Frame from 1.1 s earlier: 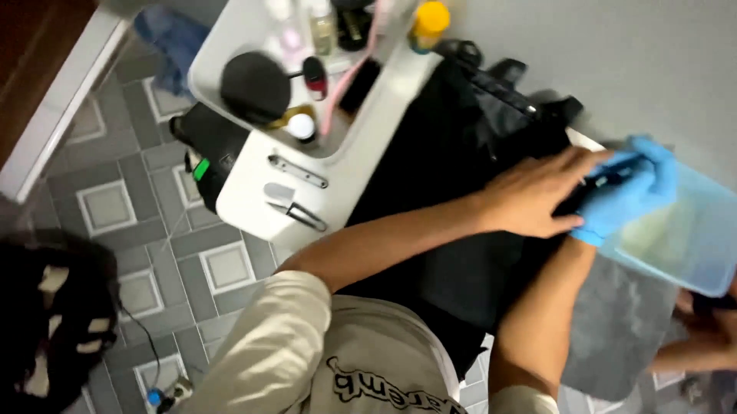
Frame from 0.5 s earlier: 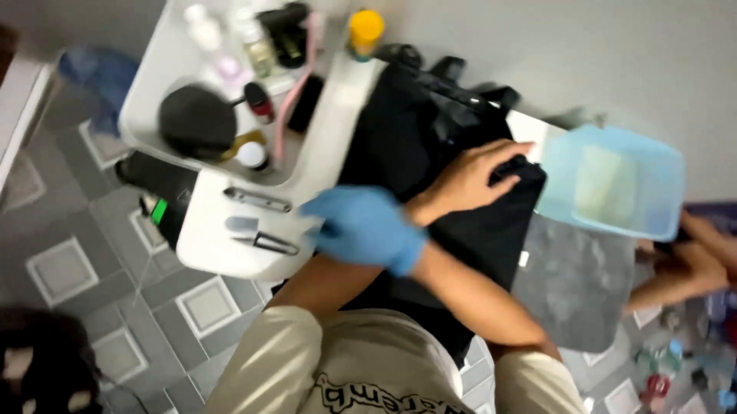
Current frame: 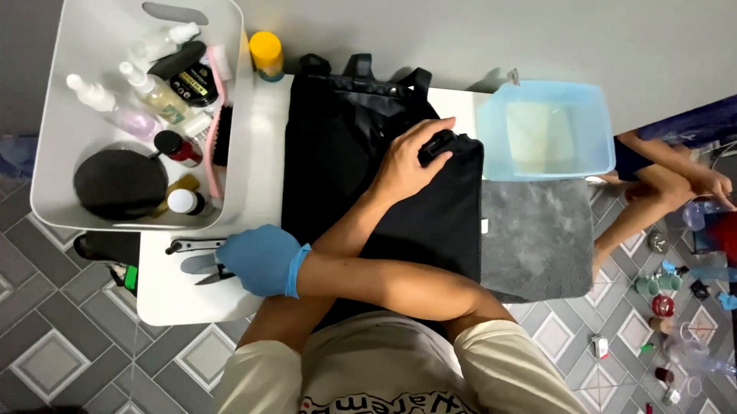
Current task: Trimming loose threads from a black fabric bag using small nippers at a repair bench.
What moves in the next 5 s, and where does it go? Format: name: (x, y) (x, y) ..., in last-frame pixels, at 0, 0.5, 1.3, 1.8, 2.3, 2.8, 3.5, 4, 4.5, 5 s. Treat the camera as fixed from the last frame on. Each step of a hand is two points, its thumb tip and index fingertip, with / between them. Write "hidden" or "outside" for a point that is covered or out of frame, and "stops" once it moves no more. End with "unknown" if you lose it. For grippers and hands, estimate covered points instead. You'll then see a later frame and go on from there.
small metal thread nippers with black handles: (217, 275) (224, 279) (367, 160) (478, 117) (453, 119) (451, 118) (450, 117) (470, 118) (468, 132) (467, 129)
left hand: (448, 152)/(457, 122) (451, 152)/(460, 123) (442, 139)/(449, 112) (436, 123)/(441, 98) (433, 122)/(436, 98) (431, 124)/(434, 101) (431, 124)/(434, 100) (433, 124)/(440, 101) (438, 126)/(446, 102) (440, 124)/(445, 103)
right hand: (238, 271)/(232, 252) (228, 286)/(236, 269) (379, 189)/(361, 150) (463, 126)/(473, 106) (450, 128)/(453, 110) (446, 128)/(449, 111) (442, 125)/(445, 109) (463, 126)/(469, 110) (450, 139)/(464, 118) (450, 134)/(463, 117)

